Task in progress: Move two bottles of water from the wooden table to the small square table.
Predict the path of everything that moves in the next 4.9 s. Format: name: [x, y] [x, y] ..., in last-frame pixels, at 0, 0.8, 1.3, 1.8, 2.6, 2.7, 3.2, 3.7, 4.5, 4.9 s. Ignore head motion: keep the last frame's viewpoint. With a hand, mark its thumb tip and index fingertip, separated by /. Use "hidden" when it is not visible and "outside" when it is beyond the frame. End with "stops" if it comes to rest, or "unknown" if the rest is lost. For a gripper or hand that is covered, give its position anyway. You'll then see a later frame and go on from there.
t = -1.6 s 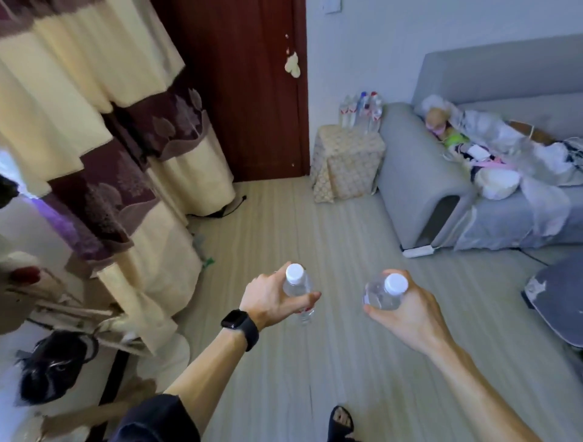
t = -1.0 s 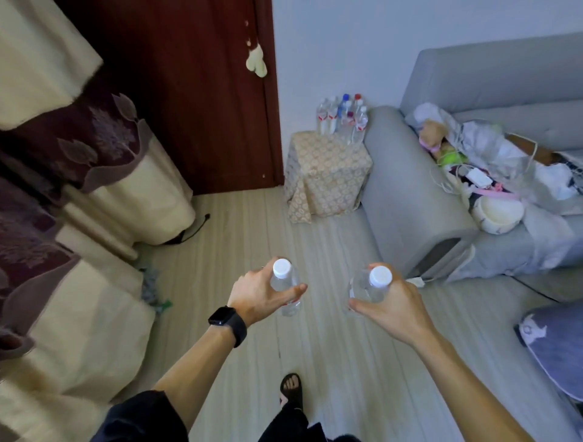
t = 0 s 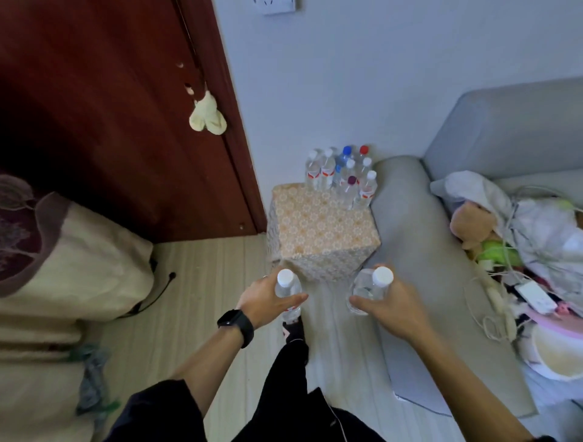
small clear water bottle with white cap: [289, 292] [309, 190] [313, 209] [314, 208] [316, 173] [316, 172] [316, 173] [317, 175] [317, 175] hidden
small clear water bottle with white cap: [371, 287] [361, 193] [340, 208] [338, 207] [331, 175] [330, 173] [330, 172] [332, 174] [332, 174] hidden
left hand: [307, 294]/[292, 277] [324, 190]/[311, 182] [325, 208]/[317, 200] [321, 206]/[314, 199] [323, 172]/[316, 169] [323, 171]/[316, 168] [323, 172]/[315, 169] [319, 167]/[313, 160] [271, 262]/[256, 264] outside
right hand: [352, 300]/[368, 277] [349, 196]/[357, 183] [334, 209]/[337, 197] [332, 208]/[337, 194] [329, 172]/[333, 165] [328, 169]/[333, 163] [328, 169]/[333, 162] [340, 157]/[344, 157] [274, 211]/[269, 213] outside

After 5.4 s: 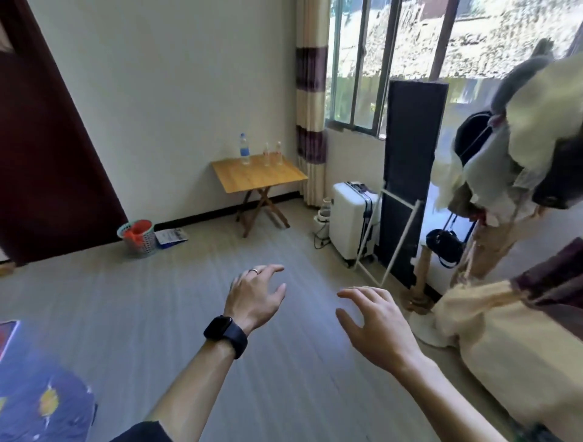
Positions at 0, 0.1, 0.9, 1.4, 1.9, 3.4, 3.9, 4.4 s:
left hand: [284, 284]/[282, 267] [273, 249]/[272, 234] [241, 149]/[239, 143] [241, 129]/[240, 125] [252, 124]/[251, 121] [267, 140]/[263, 138] [269, 146]/[267, 146] [268, 150]/[266, 150]
right hand: [337, 309]/[337, 290] [323, 267]/[323, 251] [278, 142]/[278, 136] [267, 123]/[268, 120] [275, 117]/[276, 115] [278, 136]/[280, 135] [277, 144]/[280, 145] [277, 148]/[278, 149]

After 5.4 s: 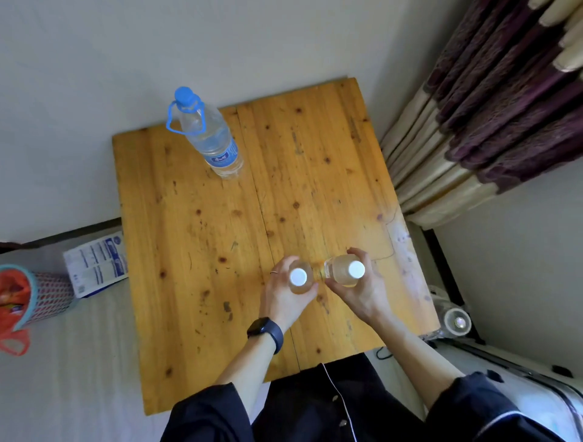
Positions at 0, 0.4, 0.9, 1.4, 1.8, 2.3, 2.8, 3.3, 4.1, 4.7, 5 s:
small water bottle with white cap and red label: [300, 277] [310, 281] [459, 420] outside outside hidden hidden hidden hidden hidden hidden
small water bottle with white cap and red label: [343, 271] [362, 292] outside outside outside hidden hidden hidden hidden hidden hidden
left hand: [319, 284]/[299, 257] [332, 292]/[317, 266] outside/[497, 428] outside unknown
right hand: [327, 283]/[349, 252] [344, 302]/[372, 275] outside outside unknown

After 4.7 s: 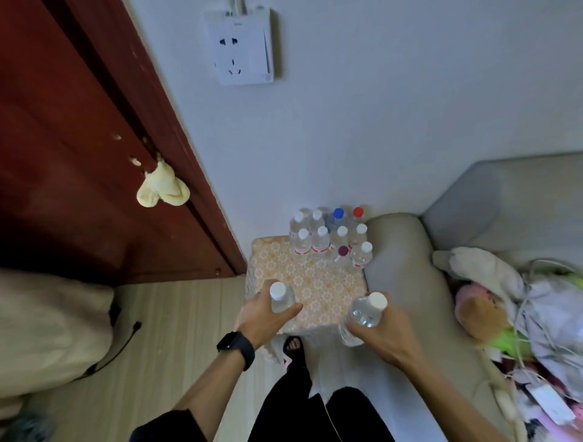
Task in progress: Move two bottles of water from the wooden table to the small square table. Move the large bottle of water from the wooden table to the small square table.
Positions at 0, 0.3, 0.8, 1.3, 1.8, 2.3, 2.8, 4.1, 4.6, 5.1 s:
small water bottle with white cap and red label: [281, 298] [295, 268] [306, 284] [305, 285] [304, 283] [305, 273] [306, 258] [302, 258] [302, 258] hidden
small water bottle with white cap and red label: [363, 315] [349, 280] [337, 288] [336, 290] [337, 285] [330, 267] [324, 255] [321, 254] [321, 254] hidden
left hand: [303, 302]/[282, 286] [313, 272]/[296, 257] [321, 290]/[306, 273] [320, 290]/[305, 270] [308, 286]/[305, 279] [307, 278]/[303, 271] [309, 260]/[306, 253] [288, 274]/[278, 257] outside outside
right hand: [349, 322]/[365, 309] [337, 289]/[348, 276] [324, 294]/[339, 275] [323, 296]/[338, 277] [338, 291]/[337, 275] [331, 271]/[334, 264] [324, 255]/[327, 248] [329, 262]/[324, 257] [250, 374]/[241, 373] outside

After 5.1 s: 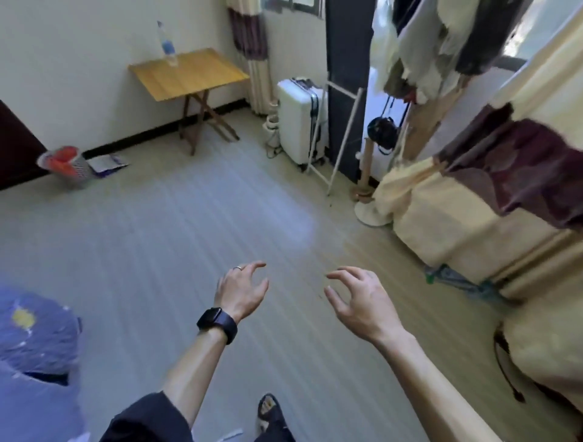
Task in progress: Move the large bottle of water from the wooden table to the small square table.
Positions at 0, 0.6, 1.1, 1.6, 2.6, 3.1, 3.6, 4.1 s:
left hand: [267, 279]/[263, 265] [160, 90]/[156, 78] [105, 23]/[98, 11] outside [81, 55]/[80, 53] [101, 42]/[102, 41] [125, 37]/[128, 38] [154, 26]/[158, 27]
right hand: [327, 290]/[329, 279] [208, 77]/[209, 68] [162, 9]/outside outside [111, 37]/[114, 36] [126, 39]/[132, 41] [148, 48]/[155, 53] [159, 52]/[171, 58]

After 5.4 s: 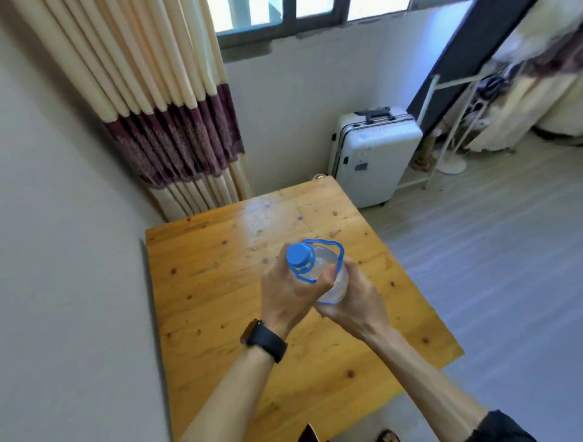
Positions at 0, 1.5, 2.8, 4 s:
large water bottle with blue cap and handle: [319, 272] outside outside outside
left hand: [332, 267]/[312, 255] outside outside outside
right hand: [312, 301]/[330, 259] outside outside outside

